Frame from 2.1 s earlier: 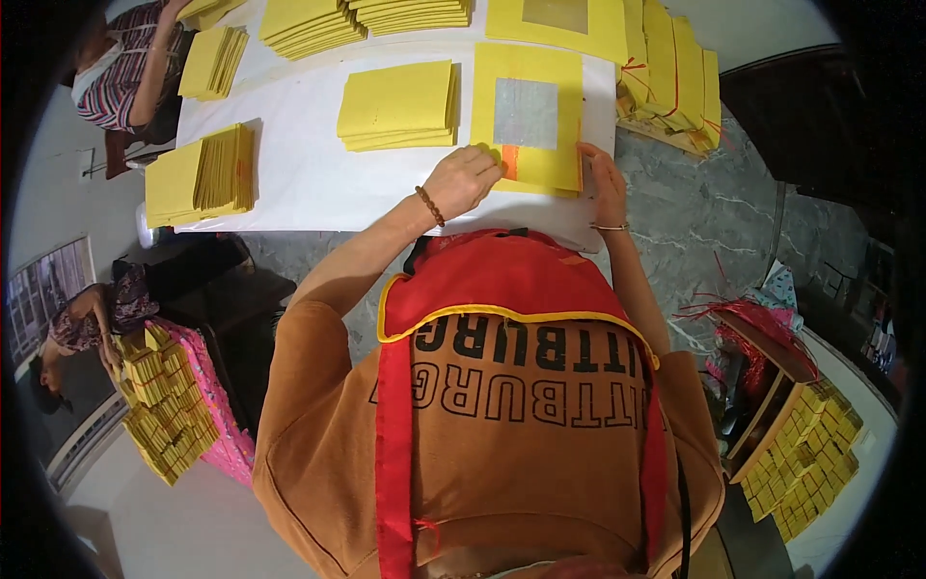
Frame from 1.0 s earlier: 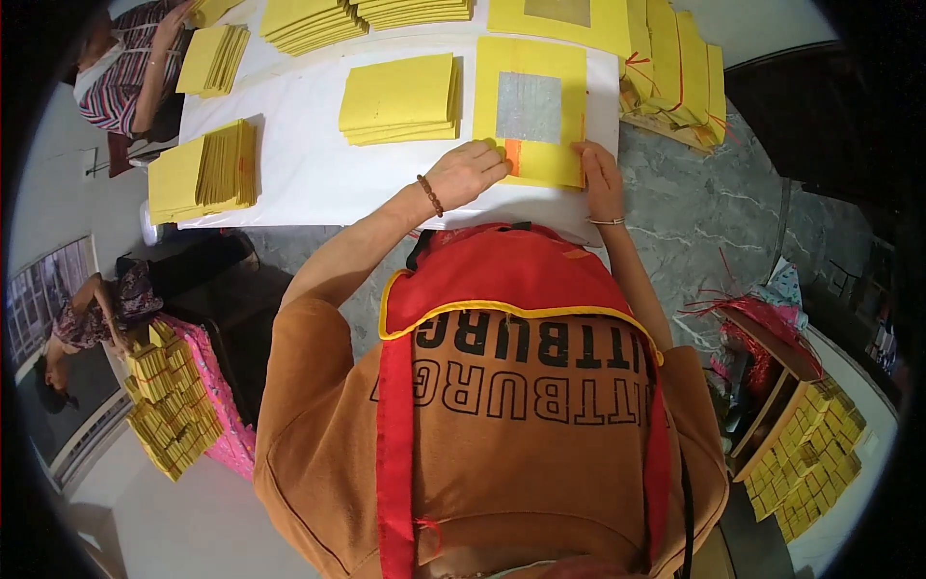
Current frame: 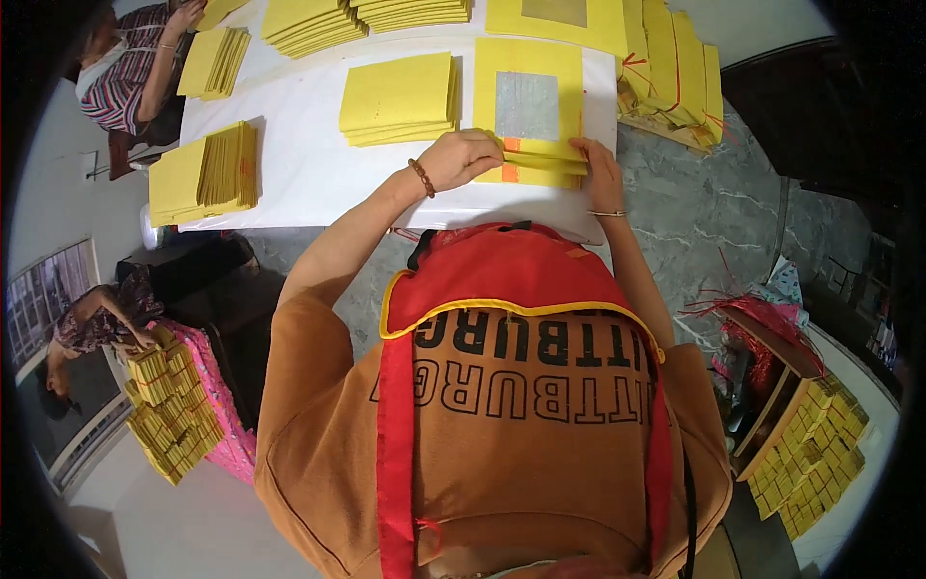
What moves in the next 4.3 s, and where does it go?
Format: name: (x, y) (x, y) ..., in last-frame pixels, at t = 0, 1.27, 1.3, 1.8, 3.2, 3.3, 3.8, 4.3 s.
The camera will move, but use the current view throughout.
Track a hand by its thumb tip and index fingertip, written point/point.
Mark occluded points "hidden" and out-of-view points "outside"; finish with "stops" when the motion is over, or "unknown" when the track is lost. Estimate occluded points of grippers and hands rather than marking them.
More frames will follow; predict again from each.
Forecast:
yellow joss paper sheets with silver foil: (528, 106) (536, 105) (537, 102) (557, 106) (564, 134) (549, 136) (550, 136) (539, 127)
left hand: (496, 164)/(497, 158) (492, 156)/(507, 141) (492, 159)/(507, 144) (497, 103)/(467, 38) (524, 170)/(546, 150) (498, 171)/(530, 157) (502, 149)/(502, 143) (496, 132)/(485, 125)
right hand: (591, 145)/(574, 143) (593, 153)/(599, 136) (600, 150)/(609, 132) (612, 158)/(613, 138) (608, 171)/(603, 153) (577, 208)/(582, 181) (574, 168)/(570, 159) (568, 145)/(579, 124)

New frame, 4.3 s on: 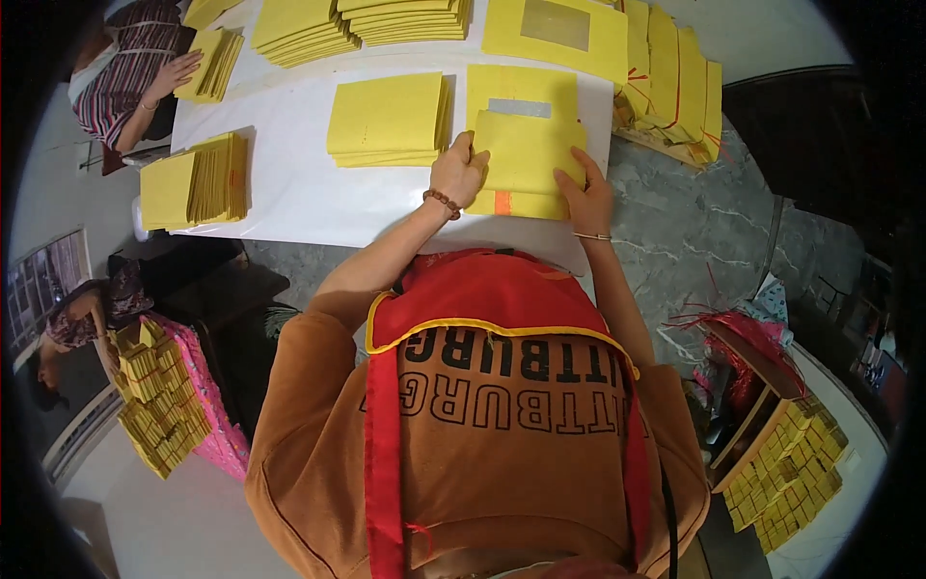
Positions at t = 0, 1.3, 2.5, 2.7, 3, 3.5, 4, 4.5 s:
yellow joss paper sheets with silver foil: (530, 152) (529, 152) (401, 113) (399, 116) (395, 114) stops
left hand: (485, 156)/(475, 146) (534, 194)/(540, 150) (389, 152)/(408, 112) (391, 157)/(405, 114) (385, 159)/(403, 104) (478, 206)/(477, 159) (491, 207)/(499, 192) (492, 189)/(489, 183)
right hand: (557, 172)/(571, 151) (526, 214)/(546, 174) (588, 182)/(585, 169) (583, 180)/(579, 169) (570, 180)/(571, 164) (580, 176)/(579, 161) (563, 187)/(561, 177) (585, 176)/(564, 177)

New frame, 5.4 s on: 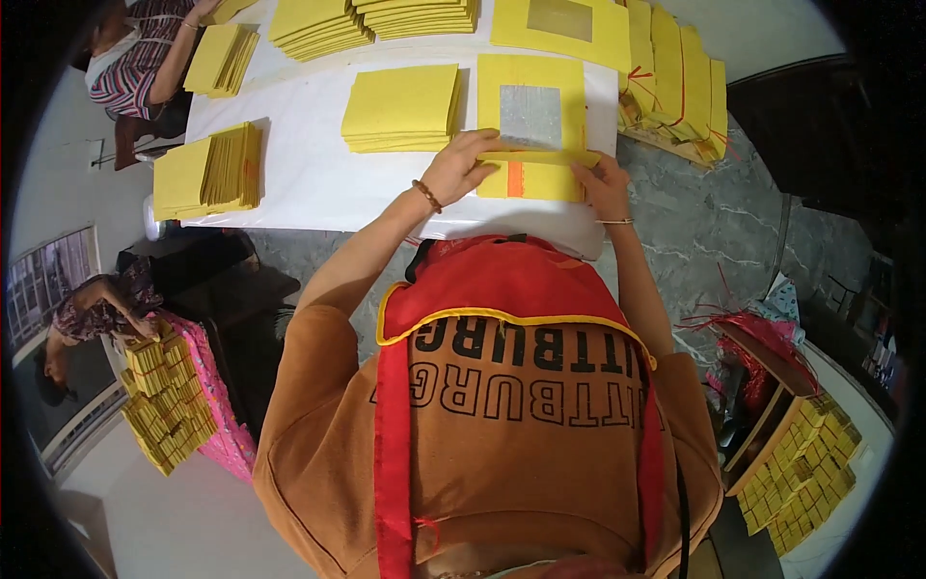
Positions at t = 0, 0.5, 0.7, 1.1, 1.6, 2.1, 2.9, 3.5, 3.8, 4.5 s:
yellow joss paper sheets with silver foil: (532, 127) (539, 169) (537, 158) (531, 157) (530, 156) (532, 156) (534, 157) (535, 156) (535, 156) (498, 84)
left hand: (496, 170)/(500, 145) (490, 171)/(485, 164) (496, 153)/(484, 152) (495, 149)/(480, 149) (548, 185)/(555, 147) (544, 196)/(550, 157) (530, 201)/(548, 156) (523, 194)/(548, 156) (529, 195)/(544, 162) (455, 104)/(493, 78)
right hand: (571, 170)/(575, 160) (570, 196)/(569, 184) (570, 176)/(575, 154) (567, 177)/(578, 150) (566, 177)/(577, 151) (539, 209)/(557, 172) (607, 156)/(591, 153) (618, 156)/(607, 146) (624, 154)/(612, 141) (603, 163)/(594, 156)

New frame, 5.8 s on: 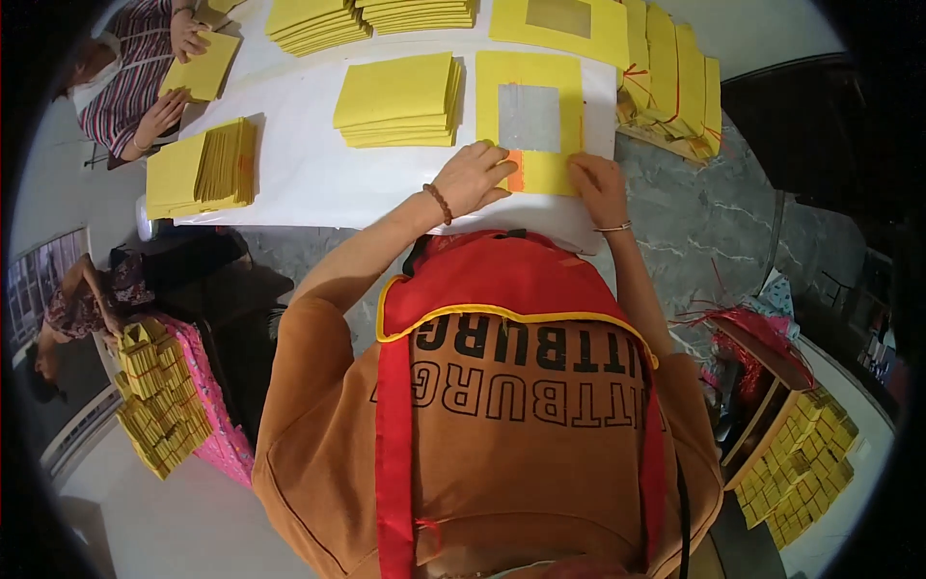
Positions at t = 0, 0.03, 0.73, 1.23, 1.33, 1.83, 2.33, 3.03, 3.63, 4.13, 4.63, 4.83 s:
yellow joss paper sheets with silver foil: (530, 120) (530, 121) (532, 117) (532, 118) (531, 118) (531, 119) (532, 113) (532, 114) (531, 112) (531, 114) (555, 128) (555, 131)
left hand: (507, 189)/(516, 167) (507, 186)/(516, 166) (503, 164)/(500, 163) (500, 168)/(500, 169) (500, 169)/(499, 169) (507, 191)/(539, 183) (508, 191)/(526, 166) (511, 185)/(532, 169) (506, 170)/(515, 162) (517, 186)/(537, 156) (524, 97)/(507, 22) (515, 99)/(517, 42)
right hand: (576, 168)/(575, 161) (577, 168)/(575, 163) (595, 158)/(578, 150) (584, 160)/(576, 149) (584, 160)/(577, 148) (579, 156)/(572, 148) (604, 155)/(596, 146) (595, 151)/(593, 138) (602, 144)/(596, 134) (566, 147)/(563, 128) (613, 172)/(611, 137) (601, 166)/(605, 129)

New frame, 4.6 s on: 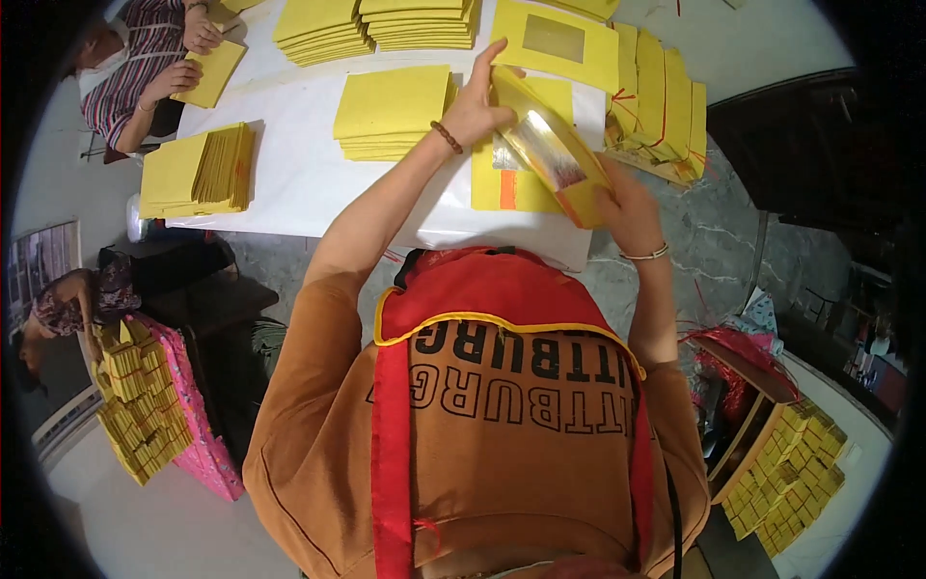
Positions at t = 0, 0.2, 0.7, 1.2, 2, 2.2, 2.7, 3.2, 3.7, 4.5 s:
yellow joss paper sheets with silver foil: (547, 146) (548, 148) (547, 156) (556, 143) (540, 155) (529, 149) (542, 159) (573, 121) (569, 130) (530, 188)
left hand: (517, 117)/(504, 44) (508, 118)/(513, 64) (496, 84)/(503, 54) (518, 133)/(523, 111) (551, 142)/(548, 125) (518, 126)/(531, 127) (554, 144)/(559, 149) (527, 97)/(525, 72) (524, 130)/(526, 102) (493, 208)/(513, 196)
right hand: (600, 189)/(599, 155) (589, 183)/(593, 148) (589, 161)/(583, 138) (595, 166)/(595, 144) (527, 180)/(551, 139) (527, 174)/(551, 138) (568, 151)/(545, 146) (600, 152)/(597, 138) (577, 159)/(584, 134) (555, 201)/(549, 198)

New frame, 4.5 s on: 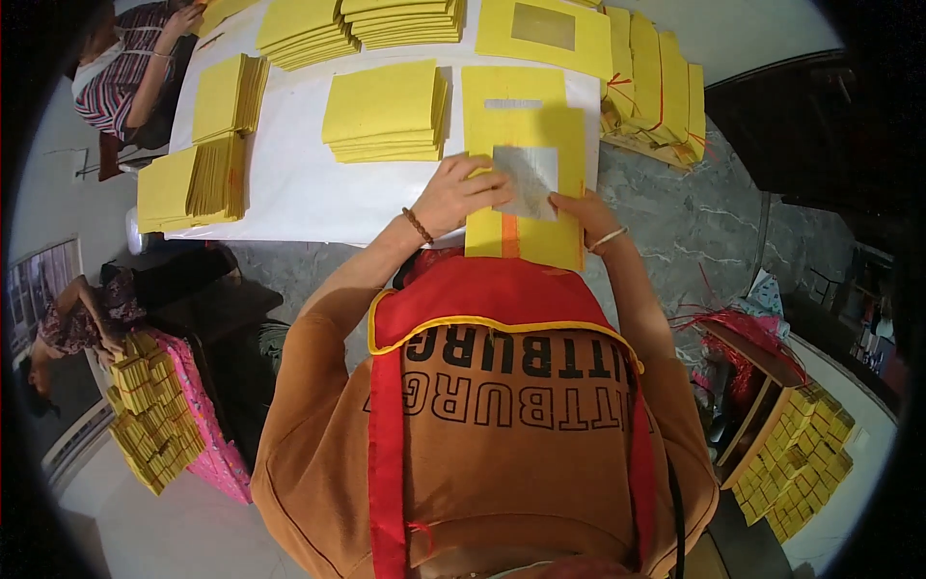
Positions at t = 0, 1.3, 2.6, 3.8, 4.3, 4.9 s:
yellow joss paper sheets with silver foil: (525, 182) (515, 163) (514, 161) (524, 158) (385, 105) (380, 104)
left hand: (489, 205)/(508, 192) (476, 178)/(471, 167) (529, 188)/(536, 154) (522, 173)/(538, 145) (373, 134)/(397, 104) (381, 145)/(398, 99)
right hand: (551, 194)/(546, 191) (548, 184)/(559, 155) (545, 181)/(552, 153) (615, 176)/(606, 158) (584, 179)/(579, 166) (576, 174)/(572, 163)

